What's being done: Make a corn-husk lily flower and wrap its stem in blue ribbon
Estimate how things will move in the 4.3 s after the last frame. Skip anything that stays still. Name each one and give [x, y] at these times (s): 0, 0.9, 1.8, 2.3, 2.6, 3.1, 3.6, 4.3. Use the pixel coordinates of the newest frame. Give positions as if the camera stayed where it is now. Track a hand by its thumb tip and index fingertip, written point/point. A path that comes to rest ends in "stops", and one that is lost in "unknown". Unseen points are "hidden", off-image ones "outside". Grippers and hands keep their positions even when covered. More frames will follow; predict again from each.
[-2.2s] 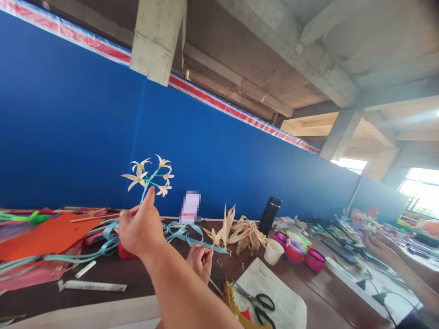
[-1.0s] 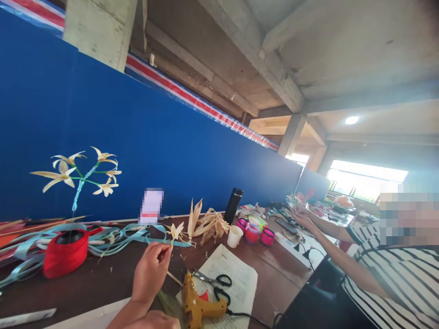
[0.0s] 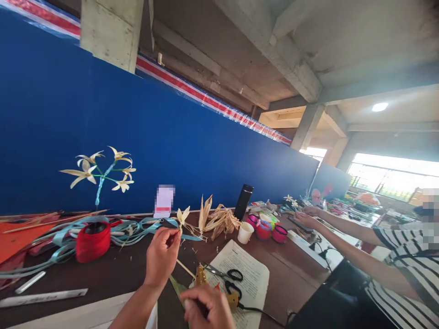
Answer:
single corn-husk lily on a wire stem: [182, 219] [159, 224] [163, 223] [162, 224] [163, 224] [160, 224] stops
light blue ribbon strip: [184, 237] [175, 231] [175, 233] [175, 233] [176, 234] [187, 221] [227, 238] [234, 257]
left hand: [178, 233]/[179, 235] [158, 235]/[158, 237] [161, 236]/[161, 238] [160, 236]/[161, 238] [160, 236]/[161, 237] [159, 238]/[158, 239] stops

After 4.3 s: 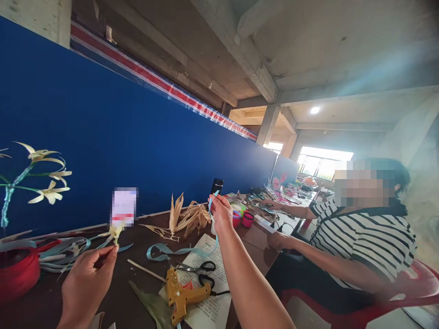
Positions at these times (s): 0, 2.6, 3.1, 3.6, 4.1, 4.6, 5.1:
single corn-husk lily on a wire stem: [115, 234] hidden [120, 226] [120, 225] [123, 223] stops
right hand: [212, 195]/[214, 195] [167, 250]/[161, 247] [135, 264]/[132, 268] stops

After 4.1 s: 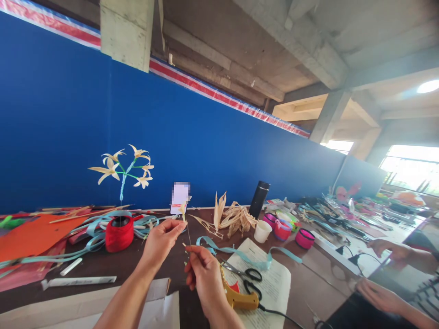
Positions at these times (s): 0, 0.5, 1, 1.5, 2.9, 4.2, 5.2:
right hand: [191, 249]/[186, 250] [192, 249]/[187, 249] [192, 249]/[187, 250] [191, 250]/[186, 251] [190, 250]/[184, 248] [185, 252]/[179, 256] [183, 251]/[179, 252]

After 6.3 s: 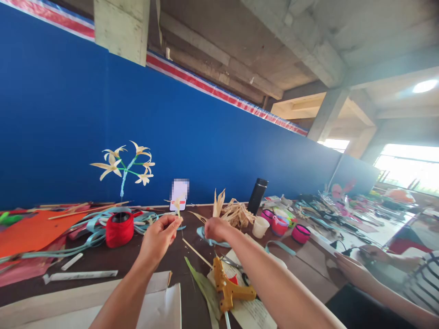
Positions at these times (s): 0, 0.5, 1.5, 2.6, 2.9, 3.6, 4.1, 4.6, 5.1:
single corn-husk lily on a wire stem: [178, 207] [180, 206] [182, 204] [184, 203] [185, 204] [187, 206] [188, 206] [183, 206] [185, 209]
light blue ribbon strip: [217, 241] [217, 236] [211, 236] [200, 244] [197, 238] [195, 256] [189, 258] [196, 260] [209, 264]
left hand: [183, 218]/[180, 225] [184, 218]/[181, 224] [185, 218]/[182, 224] [187, 218]/[185, 224] [187, 218]/[187, 222] [191, 220]/[191, 223] [191, 219]/[189, 225] [188, 221]/[187, 226] [190, 223]/[188, 226]
right hand: [202, 232]/[205, 233] [200, 218]/[196, 216] [192, 215]/[193, 215] [192, 215]/[195, 212] [191, 215]/[194, 213] [198, 218]/[200, 218] [197, 218]/[199, 217] [243, 215]/[242, 218] [262, 264]/[259, 265]

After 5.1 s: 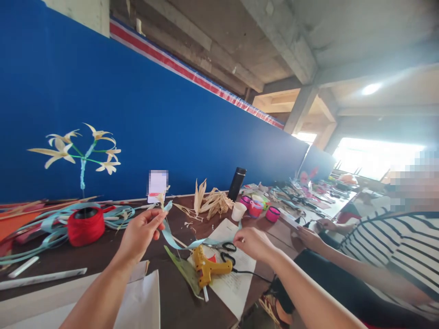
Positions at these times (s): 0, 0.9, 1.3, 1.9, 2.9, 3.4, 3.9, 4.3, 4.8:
single corn-husk lily on a wire stem: [162, 199] [162, 201] [163, 200] [167, 200] [169, 201] [170, 202] [172, 203] stops
light blue ribbon strip: [185, 247] [190, 237] [197, 232] [189, 233] [194, 237] [193, 237] stops
black-handled scissors: [224, 249] [246, 244] [248, 231] [197, 222] stops
left hand: [167, 213]/[166, 216] [168, 212]/[167, 217] [167, 212]/[166, 217] [171, 213]/[169, 218] [173, 215]/[170, 220] [174, 216]/[171, 221] [176, 217]/[173, 221] stops
right hand: [237, 243]/[235, 244] [258, 254]/[244, 246] [250, 241]/[239, 236] [195, 228]/[188, 224] [196, 228]/[191, 226] [200, 232]/[192, 229] [194, 235]/[186, 231] stops

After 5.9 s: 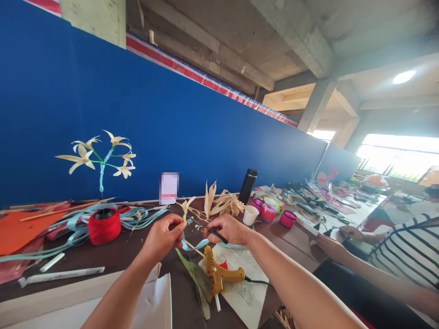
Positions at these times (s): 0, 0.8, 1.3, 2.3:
right hand: [210, 240]/[206, 239] [202, 242]/[201, 242] [201, 241]/[202, 242] [203, 248]/[199, 244]

